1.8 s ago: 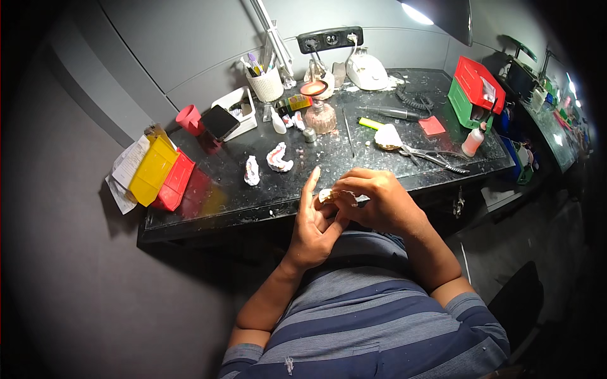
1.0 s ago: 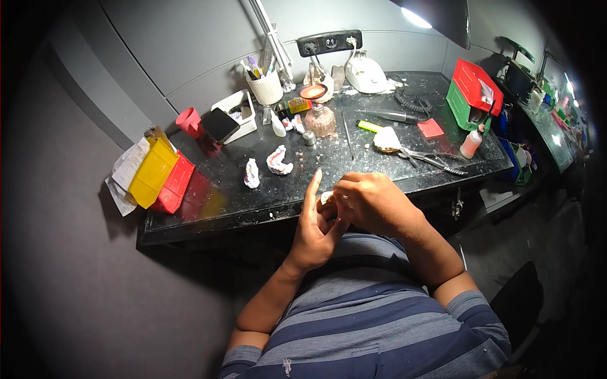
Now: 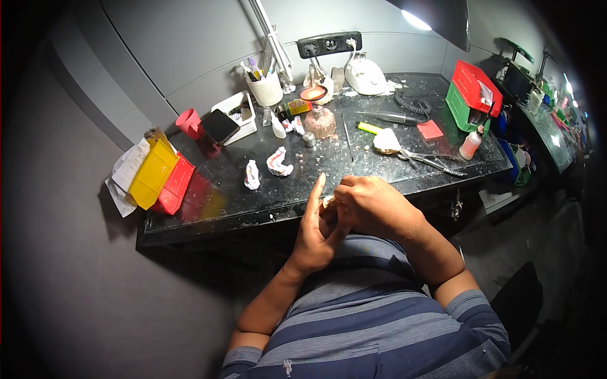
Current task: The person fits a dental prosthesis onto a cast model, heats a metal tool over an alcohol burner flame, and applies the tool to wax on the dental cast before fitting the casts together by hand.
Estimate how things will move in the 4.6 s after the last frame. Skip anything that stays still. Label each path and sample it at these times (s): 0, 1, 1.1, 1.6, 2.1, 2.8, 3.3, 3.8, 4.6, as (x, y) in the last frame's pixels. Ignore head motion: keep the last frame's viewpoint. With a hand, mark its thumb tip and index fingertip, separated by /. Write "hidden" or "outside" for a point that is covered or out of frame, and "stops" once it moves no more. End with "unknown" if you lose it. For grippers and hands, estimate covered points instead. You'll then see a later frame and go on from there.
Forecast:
dental cast with wax denture: (329, 202) (331, 201) (334, 202) (333, 199) (334, 185) (334, 174) stops
thin metal wax tool: (347, 138) (347, 138) (347, 138) (347, 138) (347, 138) (344, 120) (350, 114) (356, 108) (345, 85)
left hand: (353, 223)/(321, 175) (349, 223)/(321, 176) (344, 220)/(318, 175) (338, 214)/(319, 174) (309, 178)/(309, 157) (297, 140)/(306, 132) (286, 144)/(294, 139) (290, 148)/(297, 144) (295, 148)/(301, 147)
right hand: (345, 215)/(348, 201) (343, 213)/(348, 198) (344, 208)/(349, 189) (346, 198)/(350, 197) (342, 176)/(347, 179) (352, 148)/(356, 142) (342, 137)/(347, 124) (360, 118)/(368, 114) (346, 78)/(344, 80)

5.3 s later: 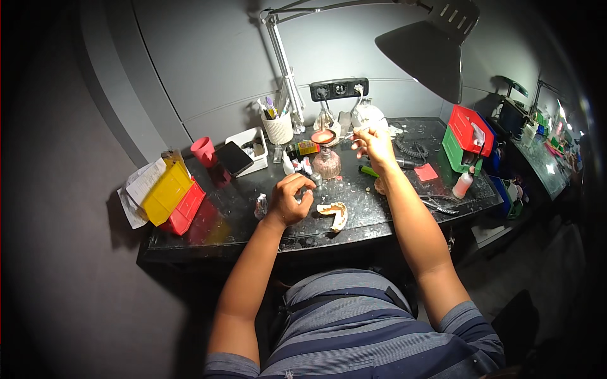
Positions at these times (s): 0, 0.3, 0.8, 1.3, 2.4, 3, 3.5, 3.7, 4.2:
thin metal wax tool: (353, 135) (353, 135) (355, 137) (370, 176) (366, 193) (364, 195) (365, 194) (364, 195) (363, 201)
left hand: (309, 189)/(311, 186) (309, 189)/(311, 186) (315, 194)/(317, 190) (327, 210)/(325, 201) stops
right hand: (355, 128)/(354, 132) (350, 130)/(351, 134) (359, 133)/(356, 136) (369, 172)/(366, 173) (366, 187)/(364, 189) (362, 190)/(360, 192) (360, 191)/(359, 193) (359, 192)/(357, 195) (353, 204)/(354, 201)

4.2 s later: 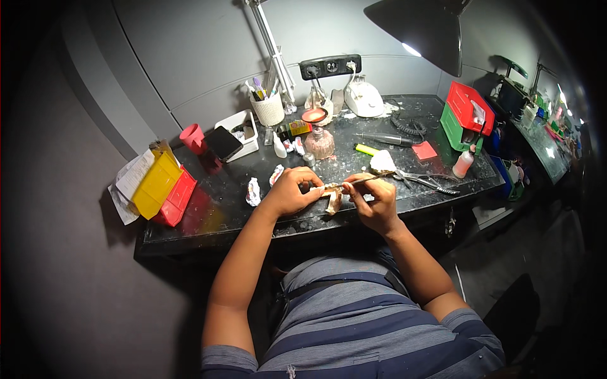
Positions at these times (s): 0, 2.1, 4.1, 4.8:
right hand: (349, 184)/(349, 181) (357, 181)/(359, 182) (354, 177)/(354, 178) (357, 172)/(356, 175)

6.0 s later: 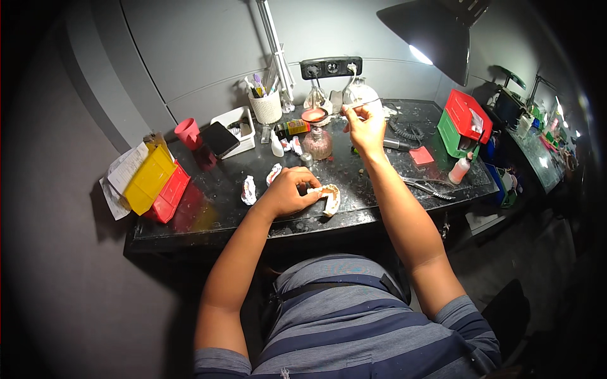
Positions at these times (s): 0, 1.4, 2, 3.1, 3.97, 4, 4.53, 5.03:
dental cast with wax denture: (331, 196) (330, 195) (331, 195) (327, 196) (288, 195) (287, 196) (287, 195) (278, 194)
thin metal wax tool: (353, 108) (356, 115) (359, 116) (387, 157) stops
left hand: (320, 193)/(316, 186) (320, 192)/(316, 186) (320, 191)/(316, 185) (325, 215)/(313, 177) (265, 181)/(293, 169) (265, 181)/(293, 169) (263, 182)/(289, 169) (254, 187)/(283, 167)
right hand: (343, 104)/(344, 110) (346, 112)/(345, 117) (349, 113)/(348, 117) (379, 155)/(377, 154) (384, 155)/(380, 158) stops

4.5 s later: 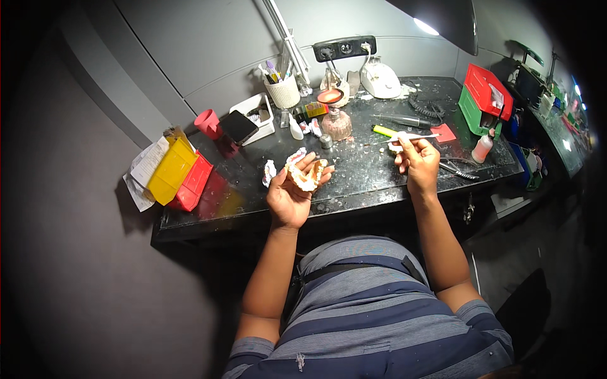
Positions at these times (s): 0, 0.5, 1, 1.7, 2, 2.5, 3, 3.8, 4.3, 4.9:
dental cast with wax denture: (306, 177) (298, 177) (294, 173) (311, 171) (311, 170) (310, 169) (302, 117) (310, 126) stops
thin metal wax tool: (410, 138) (408, 138) (408, 139) (352, 147) (354, 146) (365, 129) (365, 86) (343, 104) (343, 103) (368, 85)
left hand: (281, 166)/(308, 151) (273, 171)/(301, 150) (268, 173)/(291, 149) (296, 164)/(307, 152) (295, 164)/(307, 152) (293, 158)/(307, 153) (287, 101)/(297, 105) (302, 108)/(308, 111) (300, 109)/(305, 111) (290, 108)/(300, 114)
right hand: (403, 135)/(400, 136) (403, 134)/(399, 137) (403, 134)/(400, 137) (347, 145)/(346, 147) (346, 148)/(345, 147) (356, 127)/(355, 128) (359, 78)/(361, 83) (339, 100)/(340, 105) (335, 102)/(336, 106) (357, 82)/(359, 88)

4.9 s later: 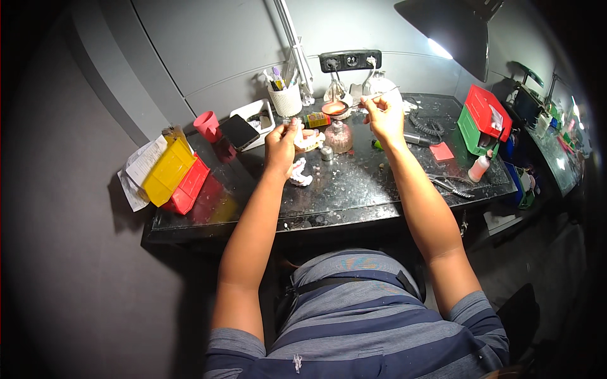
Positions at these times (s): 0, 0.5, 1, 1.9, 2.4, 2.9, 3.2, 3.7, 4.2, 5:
thin metal wax tool: (371, 99) (366, 106) (352, 110) (352, 109) (370, 99) (368, 105) (349, 112) (348, 116) (368, 100) (347, 112)
left hand: (293, 117)/(302, 124) (289, 122)/(299, 125) (296, 123)/(308, 128) (293, 122)/(308, 128) (294, 129)/(307, 126) (291, 126)/(305, 127) (298, 128)/(308, 131) (297, 127)/(307, 130) (288, 125)/(301, 123) (294, 124)/(306, 129)
right hand: (360, 96)/(361, 101) (362, 100)/(360, 106) (345, 107)/(343, 113) (346, 106)/(344, 109) (360, 95)/(362, 102) (362, 99)/(362, 105) (345, 109)/(343, 115) (343, 112)/(341, 115) (359, 96)/(360, 102) (341, 112)/(338, 112)

